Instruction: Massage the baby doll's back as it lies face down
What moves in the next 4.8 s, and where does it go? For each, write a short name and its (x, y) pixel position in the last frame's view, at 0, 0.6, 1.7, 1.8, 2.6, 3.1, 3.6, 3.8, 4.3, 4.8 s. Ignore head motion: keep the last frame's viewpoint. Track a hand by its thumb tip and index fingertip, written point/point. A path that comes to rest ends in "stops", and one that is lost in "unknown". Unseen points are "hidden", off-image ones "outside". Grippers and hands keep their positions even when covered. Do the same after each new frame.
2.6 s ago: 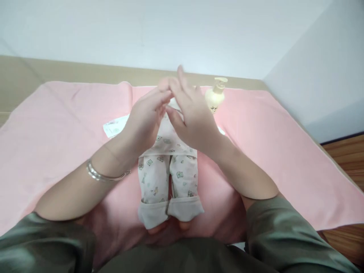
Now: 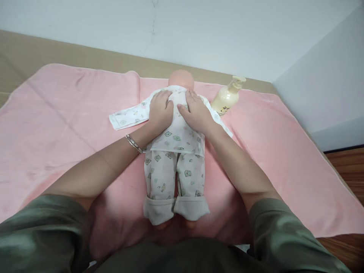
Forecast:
left hand: (169, 102)/(174, 93) (171, 103)/(176, 94) (173, 99)/(176, 102) (176, 103)/(179, 105) (178, 101)/(180, 102) (175, 101)/(176, 94) (174, 101)/(176, 96) (173, 97)/(175, 97) (173, 97)/(172, 103) (177, 99)/(179, 103)
right hand: (179, 105)/(186, 90) (177, 101)/(184, 87) (179, 103)/(184, 94) (180, 102)/(187, 89) (181, 101)/(187, 92) (182, 102)/(186, 88) (181, 102)/(185, 93) (179, 102)/(182, 99) (178, 104)/(181, 96) (180, 104)/(180, 96)

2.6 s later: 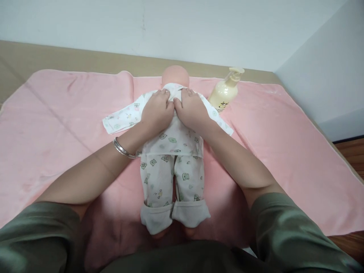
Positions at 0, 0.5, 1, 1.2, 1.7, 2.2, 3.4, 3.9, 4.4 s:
left hand: (173, 100)/(175, 101) (169, 99)/(170, 92) (169, 99)/(171, 94) (167, 96)/(170, 95) (166, 96)/(167, 102) (170, 98)/(174, 101) (170, 98)/(173, 98) (167, 98)/(169, 92) (167, 98)/(169, 94)
right hand: (176, 99)/(181, 89) (177, 100)/(181, 85) (175, 100)/(180, 90) (173, 101)/(177, 98) (171, 103)/(175, 94) (174, 103)/(175, 94) (177, 95)/(179, 91) (175, 100)/(172, 93) (173, 104)/(170, 93)

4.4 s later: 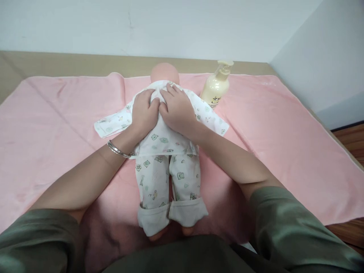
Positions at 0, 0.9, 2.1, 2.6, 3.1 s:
baby doll in white printed pajamas: (167, 140) (167, 141) (167, 148) stops
left hand: (158, 97)/(160, 92) (157, 98)/(161, 94) (192, 137)/(198, 117) (191, 6)/(220, 43) (174, 33)/(201, 58)

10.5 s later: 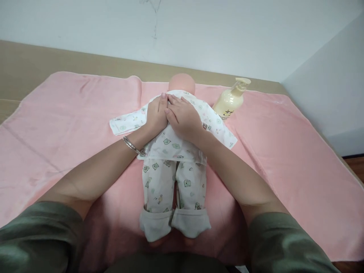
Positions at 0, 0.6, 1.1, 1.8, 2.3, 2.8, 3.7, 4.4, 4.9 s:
left hand: (164, 90)/(176, 104) (164, 89)/(175, 99) (164, 90)/(172, 98) (164, 95)/(171, 101) (166, 98)/(171, 98) unknown
right hand: (167, 108)/(160, 102) (168, 125)/(164, 107) (168, 124)/(169, 107) (172, 115)/(166, 104) (171, 119)/(169, 103) (179, 114)/(182, 101) (182, 105)/(188, 96) (181, 108)/(187, 99) (183, 105)/(190, 100)

